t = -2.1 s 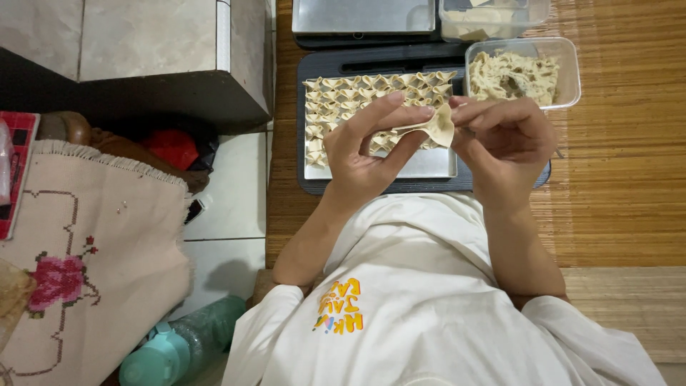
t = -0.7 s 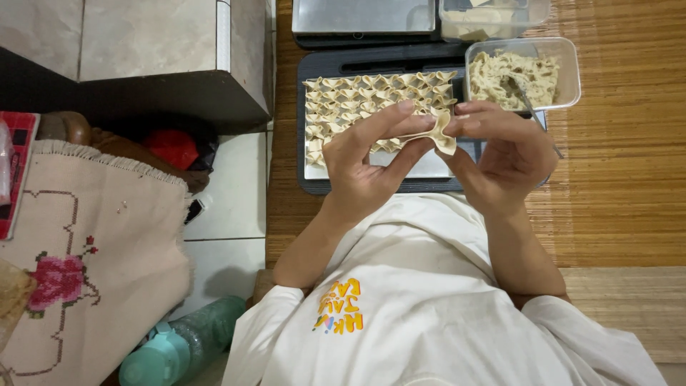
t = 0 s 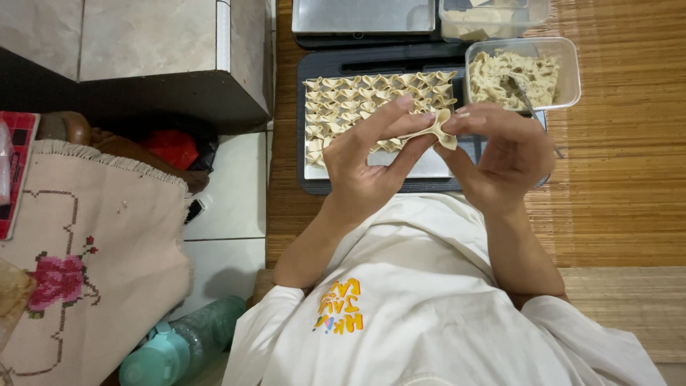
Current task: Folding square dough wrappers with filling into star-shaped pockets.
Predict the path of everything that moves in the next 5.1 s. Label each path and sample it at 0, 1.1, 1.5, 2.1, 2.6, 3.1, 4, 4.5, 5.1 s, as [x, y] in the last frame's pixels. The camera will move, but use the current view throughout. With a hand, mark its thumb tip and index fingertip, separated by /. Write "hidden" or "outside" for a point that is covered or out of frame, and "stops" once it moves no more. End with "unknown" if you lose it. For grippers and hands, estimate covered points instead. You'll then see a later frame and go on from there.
filled dough wrapper: [438, 130] [434, 100] [430, 97] [431, 118] [433, 118] [434, 119] [434, 115] [439, 120] [450, 126]
left hand: [432, 132]/[409, 97] [424, 130]/[410, 115] [423, 124]/[407, 108] [404, 106]/[431, 90] [416, 125]/[427, 109] [418, 127]/[427, 109] [414, 120]/[423, 102] [427, 127]/[429, 106] [439, 143]/[433, 124]
right hand: [436, 137]/[471, 123] [429, 136]/[442, 113] [445, 110]/[447, 107] [445, 114]/[459, 108] [455, 118]/[482, 102] [450, 125]/[459, 107] [455, 121]/[475, 94] [445, 133]/[473, 99] [453, 135]/[504, 91]

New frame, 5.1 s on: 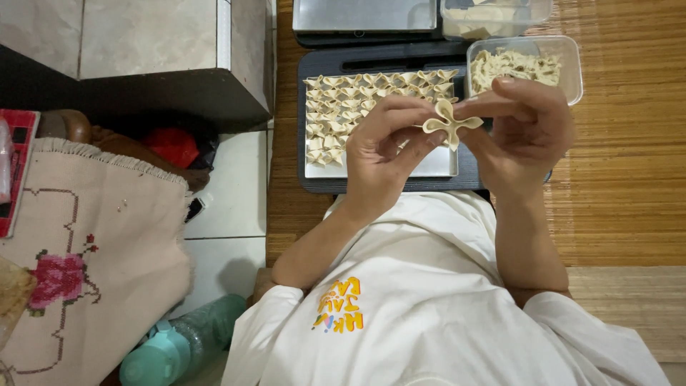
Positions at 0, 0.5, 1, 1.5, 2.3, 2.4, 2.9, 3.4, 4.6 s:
filled dough wrapper: [451, 124] [433, 112] [447, 119] [444, 126] [448, 126] [448, 127] [433, 114] [449, 119] [447, 114]
left hand: [440, 141]/[434, 123] [429, 128]/[416, 111] [435, 138]/[408, 111] [439, 138]/[412, 110] [442, 137]/[417, 103] [442, 136]/[416, 102] [428, 123]/[402, 101] [437, 130]/[412, 97] [432, 131]/[409, 108]
right hand: [454, 134]/[506, 90] [435, 139]/[455, 116] [446, 131]/[460, 112] [447, 133]/[462, 114] [445, 127]/[454, 113] [444, 127]/[452, 115] [442, 129]/[462, 107] [444, 126]/[455, 114] [449, 119]/[457, 111]

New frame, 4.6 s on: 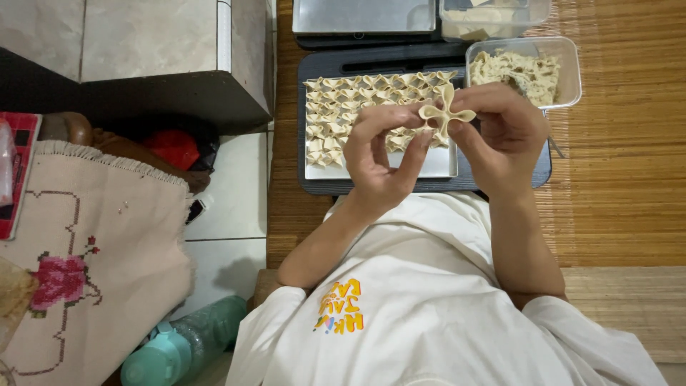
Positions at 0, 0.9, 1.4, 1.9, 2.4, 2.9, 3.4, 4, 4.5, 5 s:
filled dough wrapper: [446, 114] [361, 91] [363, 90] [375, 87] [398, 95] [444, 119] [446, 119] [450, 103] [445, 121] [437, 109]
left hand: [431, 131]/[408, 108] [357, 103]/[327, 81] [358, 101]/[327, 79] [370, 100]/[339, 75] [393, 112]/[359, 82] [432, 134]/[405, 94] [437, 133]/[411, 101] [432, 131]/[409, 100] [439, 132]/[406, 96] [431, 124]/[400, 107]

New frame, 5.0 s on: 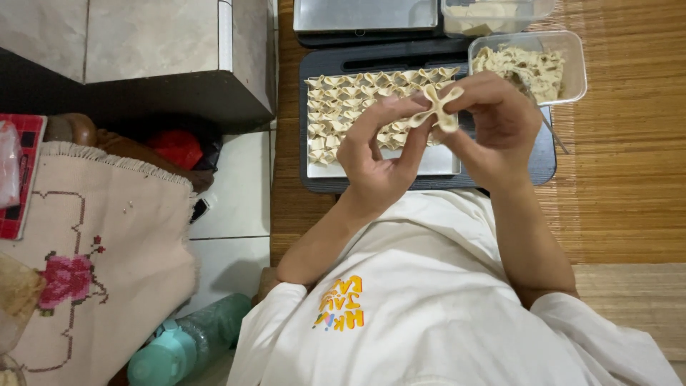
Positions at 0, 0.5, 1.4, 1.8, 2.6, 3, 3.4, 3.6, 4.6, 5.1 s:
filled dough wrapper: [437, 107] [448, 124] [455, 106] [445, 117] [455, 109] [448, 115] [442, 103] [459, 101] [442, 106] [455, 111]
left hand: [431, 122]/[399, 106] [440, 138]/[400, 96] [433, 135]/[406, 99] [438, 131]/[406, 102] [438, 132]/[415, 100] [440, 129]/[406, 93] [437, 121]/[399, 95] [440, 131]/[415, 99] [437, 120]/[398, 91] [443, 135]/[401, 88]
right hand: [436, 133]/[457, 107] [452, 129]/[462, 112] [456, 116]/[468, 104] [451, 126]/[457, 109] [457, 120]/[470, 105] [451, 122]/[461, 107] [437, 136]/[459, 109] [458, 114]/[477, 100] [450, 124]/[480, 93] [460, 123]/[473, 106]

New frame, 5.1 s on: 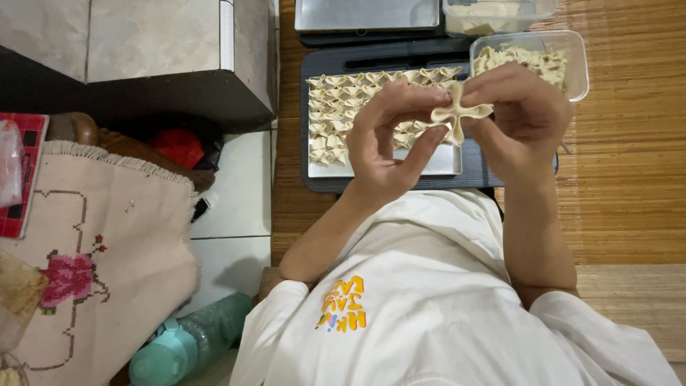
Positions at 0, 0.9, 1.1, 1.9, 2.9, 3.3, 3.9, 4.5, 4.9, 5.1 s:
left hand: [445, 134]/[403, 87] [442, 132]/[403, 95] [443, 129]/[400, 81] [441, 119]/[406, 97] [445, 124]/[406, 84] [444, 126]/[409, 89] [442, 124]/[403, 84] [441, 129]/[426, 106] [447, 127]/[416, 88] [444, 127]/[411, 90]
right hand: [461, 123]/[475, 106] [451, 125]/[471, 104] [459, 123]/[477, 107] [445, 133]/[473, 105] [457, 116]/[475, 99] [455, 115]/[474, 101] [451, 120]/[464, 104] [449, 127]/[468, 108] [460, 119]/[472, 104] [460, 121]/[469, 105]

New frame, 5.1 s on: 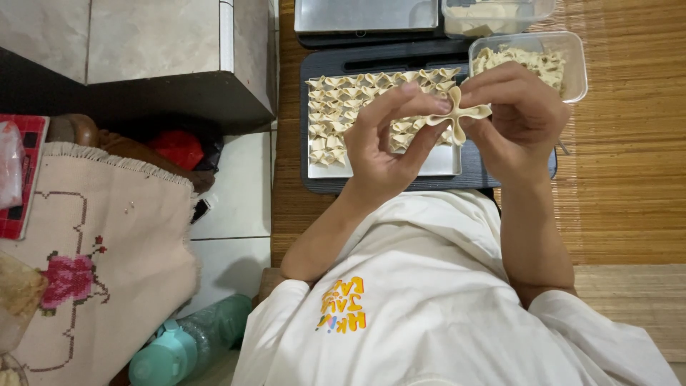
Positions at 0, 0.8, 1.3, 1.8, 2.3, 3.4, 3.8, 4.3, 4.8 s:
filled dough wrapper: [456, 113] [456, 102] [452, 109] [453, 109] [442, 99] [457, 110] [455, 108] [453, 107] [457, 101]
left hand: [444, 127]/[410, 89] [436, 129]/[420, 96] [445, 119]/[410, 84] [445, 119]/[408, 86] [435, 112]/[401, 92] [446, 121]/[412, 85] [443, 120]/[410, 88] [439, 118]/[412, 89] [438, 126]/[410, 98]
right hand: [460, 121]/[469, 105] [457, 117]/[474, 103] [453, 118]/[465, 101] [453, 118]/[466, 102] [448, 129]/[484, 101] [460, 116]/[472, 99] stops

